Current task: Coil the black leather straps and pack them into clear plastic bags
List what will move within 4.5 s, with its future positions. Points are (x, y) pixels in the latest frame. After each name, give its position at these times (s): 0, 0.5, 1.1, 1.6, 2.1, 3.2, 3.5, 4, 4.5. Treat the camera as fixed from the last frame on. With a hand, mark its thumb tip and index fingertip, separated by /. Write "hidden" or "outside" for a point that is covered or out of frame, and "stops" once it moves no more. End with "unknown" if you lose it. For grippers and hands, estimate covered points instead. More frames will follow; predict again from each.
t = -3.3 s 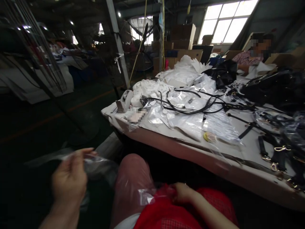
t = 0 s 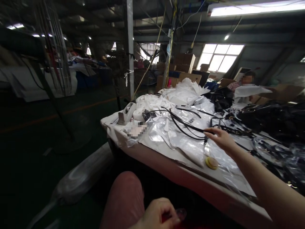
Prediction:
clear plastic sleeve bag: (179, 216) outside outside (182, 209) (183, 214) (191, 220) (192, 211) (188, 215) hidden
black leather strap with gold clasps: (203, 131) (241, 157) (265, 200) (262, 221) outside (244, 222) (242, 201) (217, 166) (236, 183)
left hand: (178, 220)/(174, 224) outside outside (183, 220)/(178, 225) (182, 223)/(179, 226) (190, 210)/outside (186, 206)/(187, 219) (185, 203)/(185, 220) unknown
right hand: (205, 133)/(204, 133) (211, 208)/(224, 218) outside/(188, 219) (238, 204)/(226, 202) (264, 215)/(255, 220) (207, 210)/(197, 201) (218, 194)/(206, 188) (201, 197)/(190, 189) (211, 183)/(196, 176)

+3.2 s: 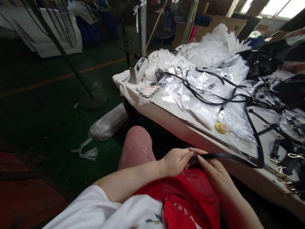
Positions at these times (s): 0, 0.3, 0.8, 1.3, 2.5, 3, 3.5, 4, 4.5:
clear plastic sleeve bag: (192, 159) (193, 155) (190, 156) hidden (194, 149) (203, 149) (225, 140) (235, 144) (245, 151)
black leather strap with gold clasps: (248, 163) (251, 152) (228, 124) (240, 136) (222, 130) (270, 128) (269, 131) (271, 132) (293, 135)
left hand: (193, 153)/(193, 165) (189, 150)/(187, 158) (189, 148)/(186, 159) unknown
right hand: (208, 155)/(200, 149) (223, 146)/(212, 142) (207, 145)/(196, 140) (222, 137)/(206, 131) (223, 130)/(220, 125) (284, 119)/(289, 109) (295, 115)/(268, 103) (291, 112)/(266, 105) (284, 129)/(260, 120)

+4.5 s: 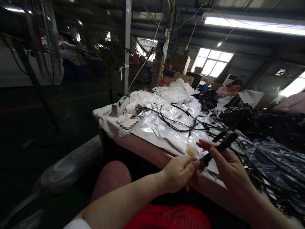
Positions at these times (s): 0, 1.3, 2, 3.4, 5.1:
clear plastic sleeve bag: (198, 168) (193, 174) (193, 173) (171, 168) (183, 183)
black leather strap with gold clasps: (215, 151) (213, 159) (211, 158) (235, 109) (186, 182)
left hand: (200, 162)/(199, 174) (195, 161)/(197, 177) (199, 159)/(196, 180) (226, 107)/(224, 127) unknown
right hand: (210, 148)/(202, 143) (227, 143)/(207, 141) (218, 144)/(201, 146) (263, 75)/(235, 88) (199, 197)/(193, 194)

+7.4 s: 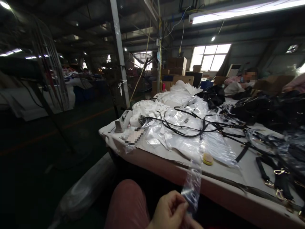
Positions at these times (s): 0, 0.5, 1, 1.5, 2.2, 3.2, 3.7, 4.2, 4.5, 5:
clear plastic sleeve bag: (192, 188) (212, 205) (172, 188) (197, 206) (189, 215) (186, 213) (170, 200) (167, 197) (175, 201) (185, 226)
black leather strap with gold clasps: hidden hidden hidden (186, 136) (186, 136) (186, 136) (186, 136) (188, 141) (197, 161) (202, 158)
left hand: (189, 203)/(188, 208) (190, 209)/(189, 208) (188, 188)/(189, 192) outside (195, 224)/(188, 228) (193, 223)/(187, 226) (173, 207)/(166, 210) (164, 197)/(164, 213) (169, 204)/(172, 218) outside

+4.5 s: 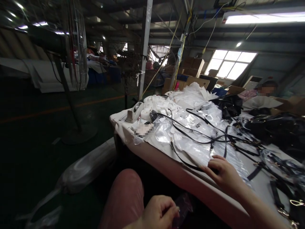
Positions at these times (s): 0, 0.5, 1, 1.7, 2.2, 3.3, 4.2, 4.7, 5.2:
clear plastic sleeve bag: (183, 206) outside outside (199, 226) (195, 221) (194, 217) (199, 219) (198, 210) (196, 201)
black leather strap with gold clasps: (210, 170) (223, 170) (259, 208) outside outside (246, 203) (249, 197) (220, 179) (227, 181)
left hand: (178, 208)/(177, 222) outside outside outside (190, 223)/outside (191, 206)/(190, 224) (192, 207)/(191, 227) (192, 199)/(192, 218) (191, 193)/(191, 210)
right hand: (201, 168)/(211, 177) (229, 202)/(232, 209) (241, 193)/(224, 195) (220, 218)/(209, 215) (236, 221)/(223, 216) (208, 202)/(195, 197) (218, 204)/(201, 192) (206, 199)/(199, 190) (211, 192)/(205, 186)

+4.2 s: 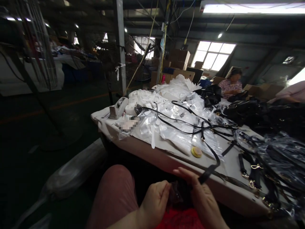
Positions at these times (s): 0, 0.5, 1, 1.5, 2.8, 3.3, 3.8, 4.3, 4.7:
clear plastic sleeve bag: (176, 193) (176, 186) (174, 179) (180, 184) (180, 222) outside outside outside (182, 211)
black leather strap with gold clasps: (214, 167) (194, 158) (199, 158) (206, 166) (245, 172) (255, 177) (258, 188) (253, 188) (232, 186)
left hand: (170, 184)/(171, 200) (171, 177)/(171, 193) (170, 173)/(171, 187) (176, 175)/(176, 189) (220, 167)/(227, 192) (232, 173)/(233, 200) (224, 171)/(236, 203) (261, 223)/(240, 219) (210, 184)/(204, 187)
right hand: (190, 177)/(178, 170) (183, 175)/(178, 170) (187, 169)/(184, 165) (207, 159)/(198, 156) (264, 146)/(225, 140) (253, 164)/(219, 147) (275, 176)/(234, 157) (260, 164)/(220, 156) (240, 169)/(219, 178)

